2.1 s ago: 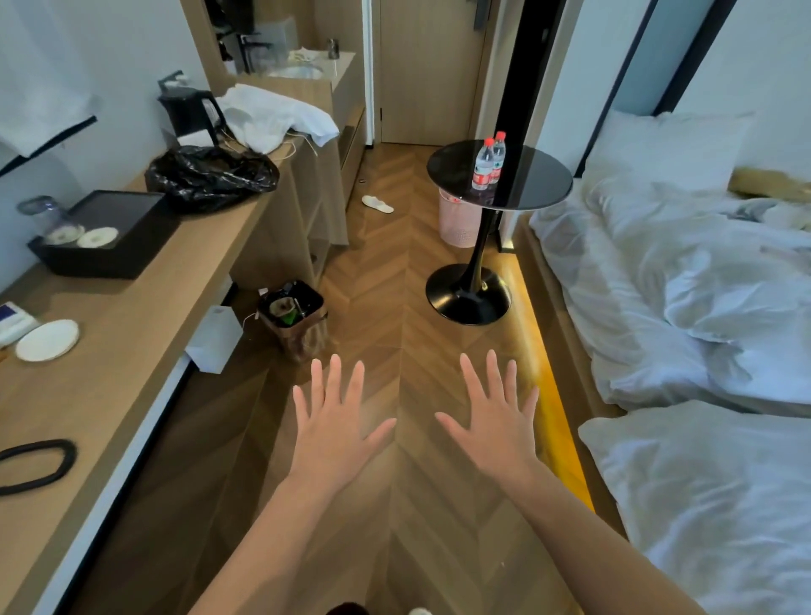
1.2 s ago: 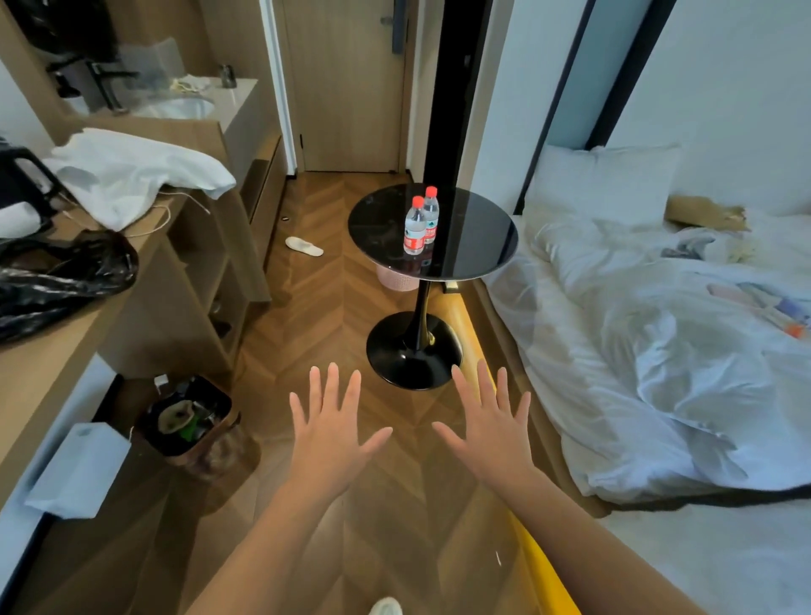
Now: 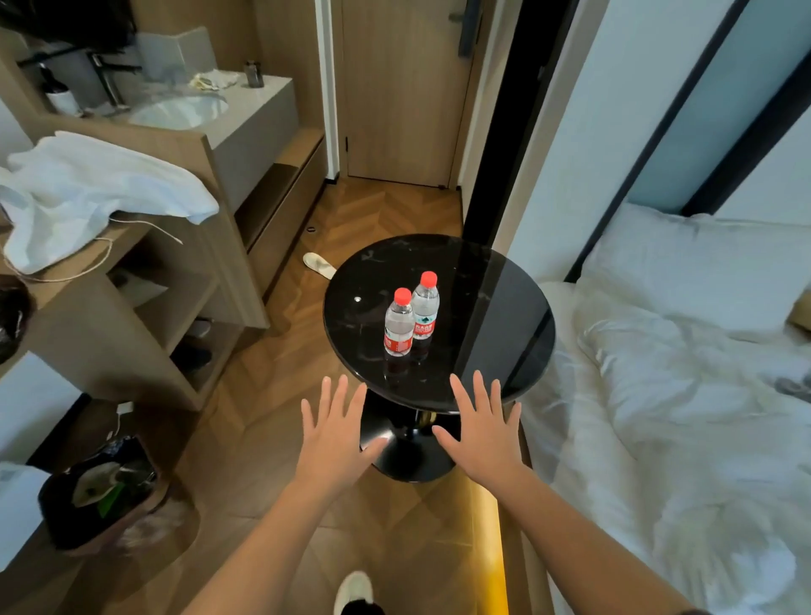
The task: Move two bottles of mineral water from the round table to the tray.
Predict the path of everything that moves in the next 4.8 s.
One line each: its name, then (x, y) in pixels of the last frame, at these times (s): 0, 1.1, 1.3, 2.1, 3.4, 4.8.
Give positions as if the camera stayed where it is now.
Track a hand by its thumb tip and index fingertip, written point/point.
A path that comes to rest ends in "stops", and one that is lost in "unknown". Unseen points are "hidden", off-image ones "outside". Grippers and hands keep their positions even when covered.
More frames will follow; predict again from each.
red-capped water bottle: (399, 325) (399, 320) (397, 314) (394, 339) (337, 294) hidden
red-capped water bottle: (424, 307) (421, 300) (422, 301) (433, 337) (415, 280) hidden
left hand: (384, 428)/(358, 376) (404, 298)/(406, 278) (402, 293)/(400, 280) (402, 353)/(377, 313) (372, 292)/(345, 278) unknown
right hand: (434, 418)/(456, 370) (421, 285)/(426, 278) (423, 287)/(430, 281) (424, 355)/(439, 316) (392, 301)/(399, 283) unknown

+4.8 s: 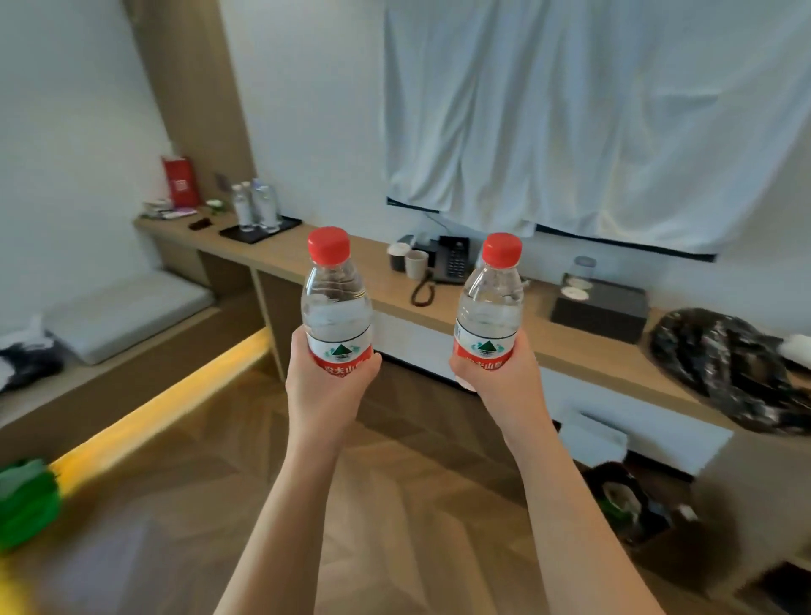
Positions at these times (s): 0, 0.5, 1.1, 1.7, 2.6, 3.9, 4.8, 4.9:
red-capped water bottle: (337, 314) (269, 272) (196, 267) (122, 272) (171, 220) (130, 158) (141, 155) (145, 152)
red-capped water bottle: (489, 312) (425, 238) (384, 218) (352, 220) (295, 200) (204, 155) (194, 150) (195, 147)
left hand: (381, 355)/(336, 319) (324, 305)/(260, 284) (278, 306)/(188, 285) (226, 312)/(124, 288) (223, 253)/(164, 235) (160, 182)/(131, 169) (164, 174)/(142, 164) (167, 171)/(144, 160)
right hand: (448, 358)/(480, 318) (397, 298)/(408, 259) (353, 287)/(376, 238) (319, 295)/(344, 241) (280, 246)/(297, 214) (198, 183)/(212, 163) (190, 172)/(200, 157) (190, 168)/(200, 154)

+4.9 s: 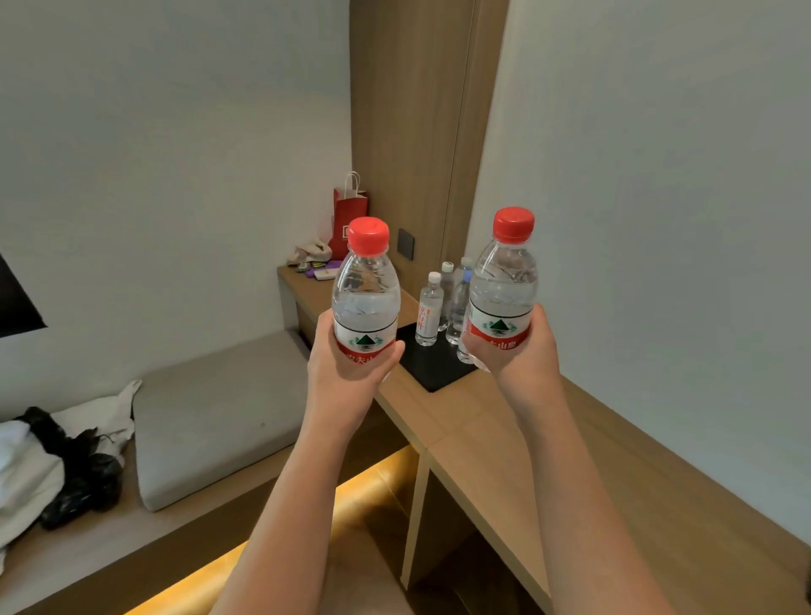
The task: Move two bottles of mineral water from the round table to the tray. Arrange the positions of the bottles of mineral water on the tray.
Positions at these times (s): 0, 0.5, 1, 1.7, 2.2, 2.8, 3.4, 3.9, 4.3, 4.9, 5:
red-capped water bottle: (366, 298) (394, 272) (403, 247) (408, 300) (419, 328) stops
red-capped water bottle: (503, 289) (478, 268) (452, 253) (455, 313) (448, 341) (446, 351) stops
left hand: (403, 343)/(356, 298) (418, 301)/(391, 270) (416, 268)/(403, 244) (416, 315)/(412, 298) (414, 342)/(418, 326) (418, 344)/(425, 329) (403, 321)/(415, 312) (440, 248)/(445, 247) (461, 253)/(466, 253) (471, 256)/(476, 257) (473, 252)/(477, 253)
right hand: (462, 332)/(499, 294) (446, 297)/(473, 270) (426, 264)/(451, 252) (431, 323)/(452, 312) (427, 345)/(447, 342) (424, 355)/(443, 352) (467, 351)/(477, 339) (510, 282)/(512, 275) (485, 271)/(492, 268) (484, 263)/(494, 265) (486, 260)/(496, 262)

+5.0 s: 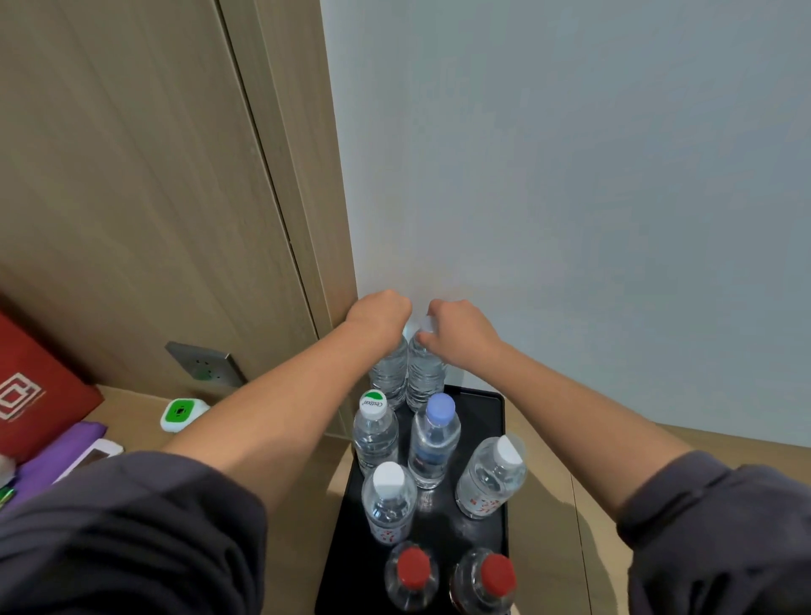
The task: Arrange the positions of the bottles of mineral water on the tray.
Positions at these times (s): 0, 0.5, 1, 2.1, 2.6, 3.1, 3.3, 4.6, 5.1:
ribbed clear-capped water bottle: (389, 368) (392, 369) (389, 367) (349, 389) stops
ribbed clear-capped water bottle: (426, 363) (425, 366) (423, 361) (405, 408) stops
blue-capped water bottle: (433, 440) (433, 440) (433, 440) (433, 440) (438, 441) (459, 418) (460, 420) (455, 389) (457, 394)
water bottle with green-and-white cap: (376, 432) (376, 432) (376, 432) (370, 451) (364, 455) (362, 457) (360, 463) (361, 465) (368, 452)
left hand: (386, 328)/(388, 321) (388, 329)/(394, 315) (387, 331)/(391, 316) (404, 397)/(396, 365) (398, 405)/(388, 402) (398, 402)/(389, 401) (398, 405)/(388, 405) (398, 416)/(392, 400) (393, 404)/(401, 386)
right hand: (421, 332)/(434, 321) (421, 336)/(432, 318) (420, 334)/(431, 337) (444, 422)/(446, 388) (448, 405)/(442, 384) (455, 383)/(465, 365) (466, 376)/(474, 362) (465, 349)/(480, 340) (473, 364)/(489, 341)

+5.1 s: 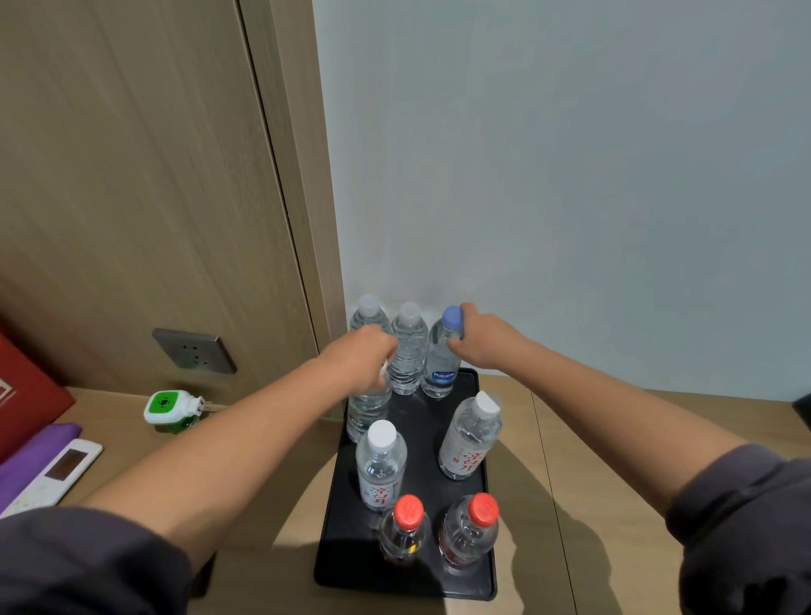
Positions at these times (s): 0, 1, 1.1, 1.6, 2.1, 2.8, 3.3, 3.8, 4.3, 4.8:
water bottle with green-and-white cap: (369, 403) (367, 383) (367, 384) (367, 387) (364, 370) stops
white-capped water bottle with red lettering: (380, 465) (380, 465) (380, 465) (380, 465) (382, 468) (398, 400) (400, 389) (403, 391) (405, 380) (405, 380)
white-capped water bottle with red lettering: (470, 435) (466, 437) (466, 437) (465, 437) (468, 440) (465, 441) (465, 437) (442, 389) (448, 382) (448, 387)
left hand: (382, 375)/(387, 359) (354, 334)/(365, 326) (353, 336)/(362, 327) (356, 341)/(365, 321) (400, 454)/(396, 421) (405, 364)/(402, 354) (416, 360)/(411, 333) (413, 354)/(413, 332) (394, 402)/(402, 368) (387, 452)/(413, 410)
right hand: (452, 336)/(465, 316) (464, 398)/(474, 382) (467, 397)/(478, 382) (459, 395)/(469, 382) (460, 392)/(470, 382) (458, 395)/(467, 386) (461, 389)/(466, 386) (435, 347)/(453, 355) (449, 389)/(472, 358) (431, 424)/(449, 378)

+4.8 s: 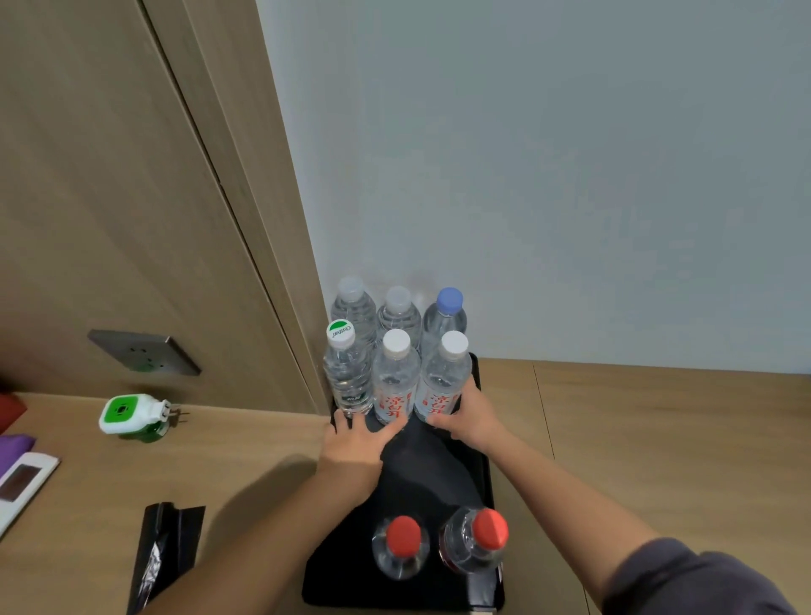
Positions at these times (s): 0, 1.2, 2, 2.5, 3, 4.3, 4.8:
red-capped water bottle: (400, 547) (400, 547) (400, 547) (397, 546) (393, 537) (348, 418) (347, 418)
red-capped water bottle: (474, 540) (474, 540) (474, 540) (467, 535) (463, 536) (395, 419) (395, 418)
left hand: (377, 450)/(404, 403) (365, 461)/(390, 433) (360, 445)/(366, 412) (416, 496)/(398, 482) (405, 505)/(393, 483) (348, 447)/(326, 413) (359, 452)/(335, 428)
right hand: (425, 418)/(443, 366) (428, 417)/(434, 376) (437, 436)/(449, 389) (455, 498)/(454, 465) (460, 518)/(476, 498) (382, 446)/(409, 415) (379, 450)/(400, 420)

